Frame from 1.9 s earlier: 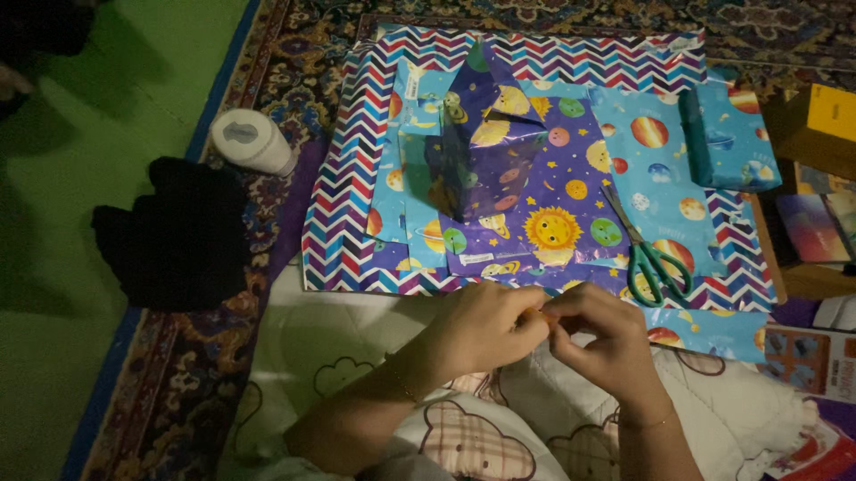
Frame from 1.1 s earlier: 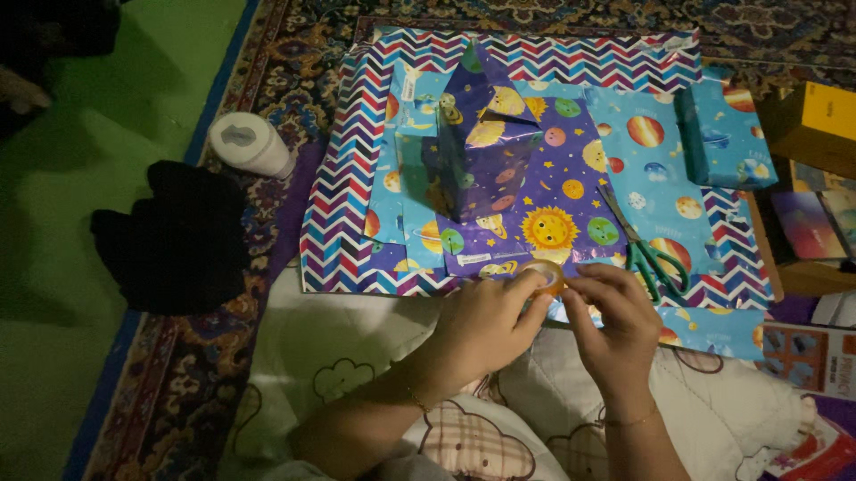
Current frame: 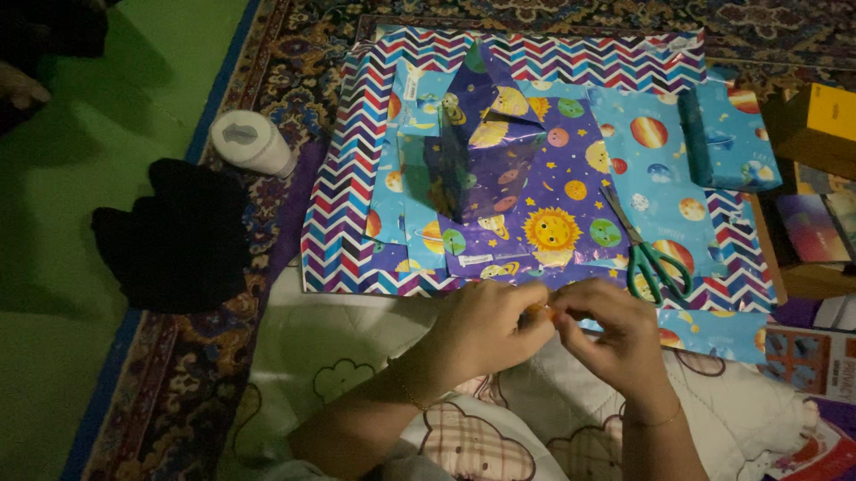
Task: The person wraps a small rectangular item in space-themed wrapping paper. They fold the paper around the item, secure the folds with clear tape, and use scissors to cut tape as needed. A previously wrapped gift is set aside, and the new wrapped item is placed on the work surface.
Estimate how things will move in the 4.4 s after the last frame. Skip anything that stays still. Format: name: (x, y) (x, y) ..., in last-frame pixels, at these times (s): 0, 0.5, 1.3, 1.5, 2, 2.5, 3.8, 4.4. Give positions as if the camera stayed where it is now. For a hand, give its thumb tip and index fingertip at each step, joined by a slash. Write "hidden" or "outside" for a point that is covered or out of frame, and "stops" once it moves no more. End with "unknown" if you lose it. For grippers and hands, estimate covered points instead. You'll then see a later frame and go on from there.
roll of clear tape: (540, 313) (540, 311) (551, 288) (544, 278) (541, 277) (522, 309) hidden (499, 306)
left hand: (552, 320)/(537, 313) (546, 322)/(546, 306) (545, 305)/(547, 289) (548, 300)/(546, 279) (556, 309)/(544, 278) (522, 333)/(540, 301) (537, 296)/(542, 304) (518, 264)/(525, 273)
right hand: (557, 315)/(558, 307) (560, 315)/(556, 304) (575, 298)/(573, 280) (564, 298)/(571, 281) (568, 289)/(571, 287) (581, 293)/(580, 296) (615, 279)/(611, 270) (654, 278)/(674, 244)

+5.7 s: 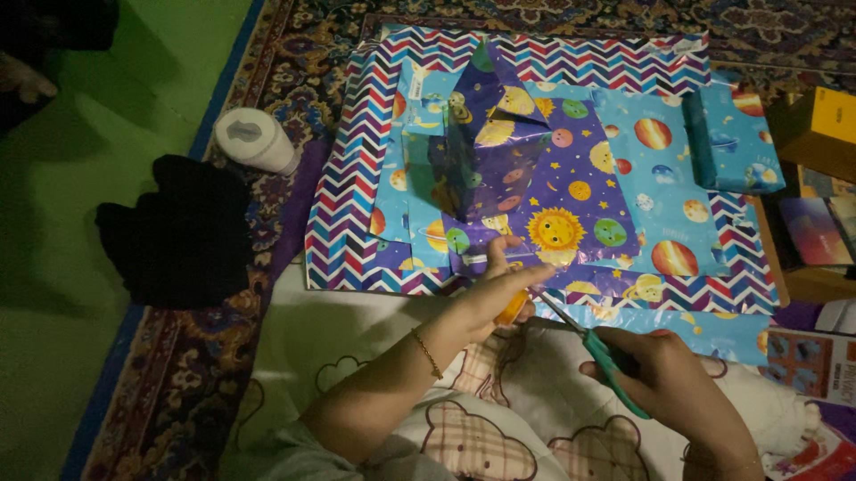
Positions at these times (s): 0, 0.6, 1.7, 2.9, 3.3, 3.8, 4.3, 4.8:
roll of clear tape: (511, 307) (511, 302) (512, 309) (517, 243) stops
green-handled scissors: (591, 345) (623, 247) (611, 233) stops
left hand: (547, 270)/(521, 246) (533, 260)/(540, 278) (544, 251)/(554, 284) (507, 113)/(484, 65) (511, 121)/(500, 80) (509, 120)/(506, 111) (507, 117)/(505, 111) (497, 107)/(505, 113)
right hand: (580, 366)/(587, 336) (627, 287)/(643, 247) (612, 266)/(615, 257) (521, 119)/(551, 45) (523, 92)/(542, 5) (524, 119)/(531, 45) (550, 107)/(549, 80) (544, 113)/(534, 119)

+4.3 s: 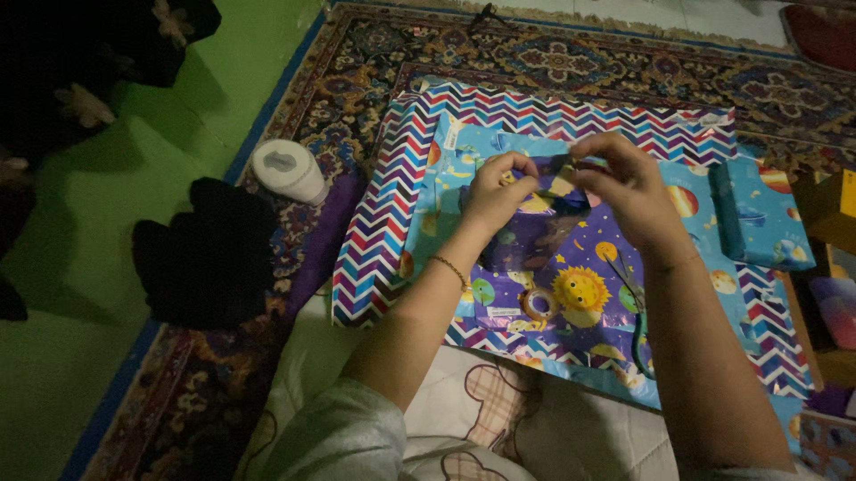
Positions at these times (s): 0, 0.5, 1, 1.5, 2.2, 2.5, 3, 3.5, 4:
box wrapped in purple space paper: (534, 216) (535, 213) (536, 213) (536, 213) (541, 210) (559, 222) (594, 237) (623, 228) (795, 176)
left hand: (535, 181)/(533, 175) (526, 171)/(533, 177) (537, 166)/(532, 180) (539, 187)/(535, 176) (537, 190)/(530, 148) (545, 210)/(549, 165) (606, 356)/(650, 378) (659, 340)/(698, 370) (566, 270)/(565, 232)
right hand: (579, 178)/(578, 153) (571, 180)/(561, 184) (566, 184)/(558, 186) (553, 187)/(566, 184) (564, 190)/(577, 166) (589, 213)/(576, 168) (642, 271)/(631, 235) (660, 278)/(673, 214) (781, 185)/(835, 151)

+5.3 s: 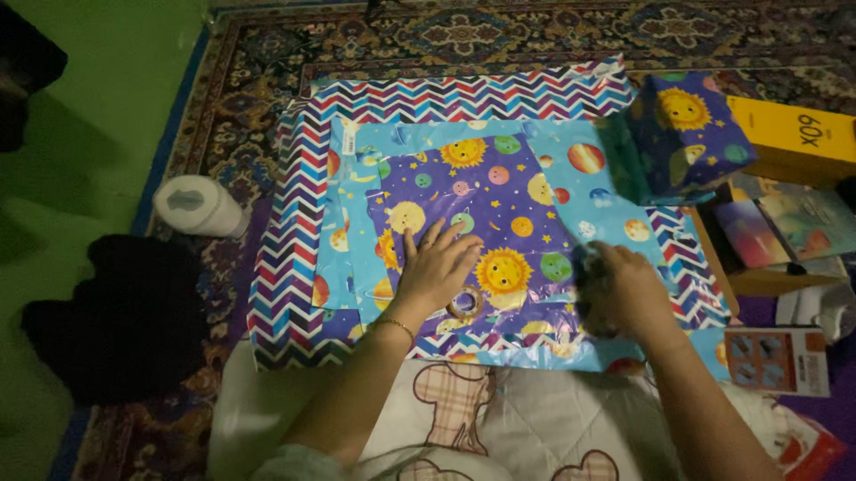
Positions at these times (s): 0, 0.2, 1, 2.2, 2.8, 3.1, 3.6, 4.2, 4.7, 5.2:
roll of clear tape: (463, 305) (463, 305) (487, 306) (603, 244) (609, 241) (612, 242) stops
green-handled scissors: (591, 278) (621, 241) (646, 266) stops
purple space wrapping paper sheet: (465, 220) (465, 220) (470, 231) (483, 280) (478, 224) (483, 242) (513, 252) stops
flat colorful phone-shaped item: (789, 226) (789, 226) (789, 226) (789, 226) (789, 226) (789, 226) (814, 226) (808, 220) (797, 204) (498, 259)
left hand: (475, 254)/(477, 243) (471, 254)/(473, 245) (489, 271)/(491, 255) (470, 352)/(490, 322) (409, 237)/(416, 225) (425, 264)/(392, 217) (463, 294)/(454, 256) (455, 292)/(447, 254) stops
right hand: (591, 288)/(594, 243) (612, 268)/(620, 236) (489, 334)/(479, 314) (605, 262)/(611, 240) (606, 270)/(613, 243) (613, 262)/(616, 242) (777, 244)/(782, 230) (749, 258)/(766, 238) (740, 275)/(752, 263) (544, 311)/(532, 296)

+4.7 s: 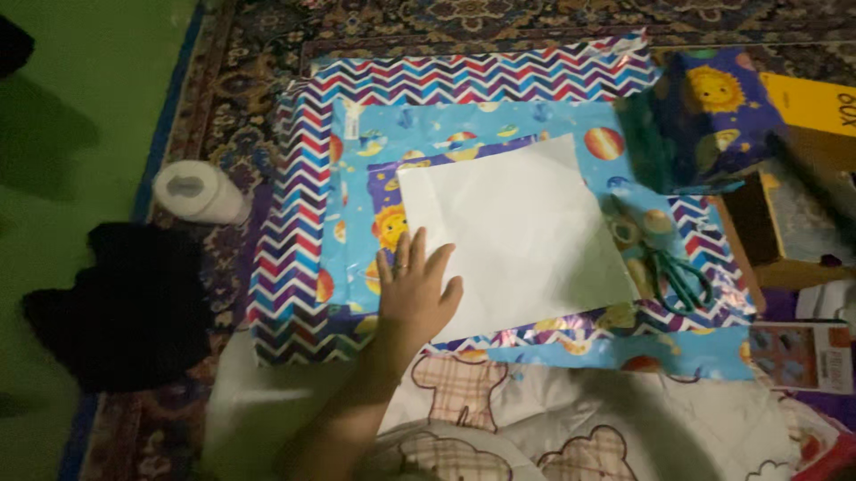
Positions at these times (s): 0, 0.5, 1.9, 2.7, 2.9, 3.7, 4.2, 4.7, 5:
purple space wrapping paper sheet: (515, 240) (515, 240) (475, 251) (475, 266) (472, 265) (475, 253) stops
flat colorful phone-shaped item: (813, 184) (487, 247) (459, 269) (463, 266) (460, 267) (426, 248) stops
left hand: (456, 281)/(446, 244) (456, 282)/(446, 245) (447, 300)/(448, 293) (457, 290)/(448, 278) (458, 293)/(450, 275) (463, 315)/(457, 291) (471, 341)/(467, 291) stops
right hand: (749, 260)/(762, 247) (544, 296)/(532, 282) (532, 342)/(521, 310) (536, 312)/(548, 296) (531, 310)/(548, 275) (483, 316)/(480, 288) (501, 297)/(492, 271) (515, 269)/(505, 238) (512, 269)/(505, 236)

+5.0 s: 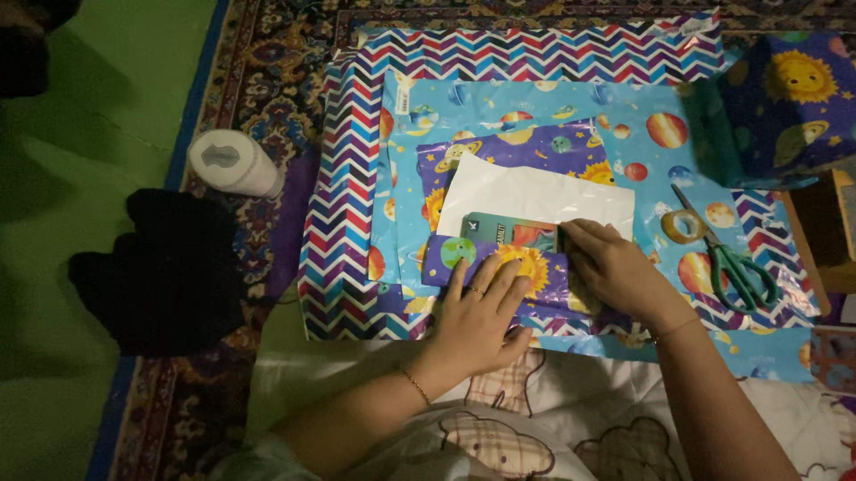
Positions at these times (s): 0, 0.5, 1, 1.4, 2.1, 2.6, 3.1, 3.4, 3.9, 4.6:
purple space wrapping paper sheet: (530, 238) (530, 240) (530, 257) stops
left hand: (527, 333)/(524, 279) (525, 330)/(526, 280) (524, 327)/(525, 279) (523, 325)/(524, 281) (513, 296)/(503, 240) (502, 295)/(494, 239) (502, 293)/(493, 237) (510, 296)/(492, 244) (503, 273)/(504, 231) (488, 223)/(500, 208)
right hand: (571, 258)/(565, 223) (566, 216)/(562, 195) (572, 236)/(565, 222) (540, 280)/(539, 254) (530, 305)/(533, 258) (535, 304)/(538, 258) (583, 293)/(589, 262) (609, 269)/(633, 233) (622, 268)/(641, 229) (532, 275)/(524, 236)

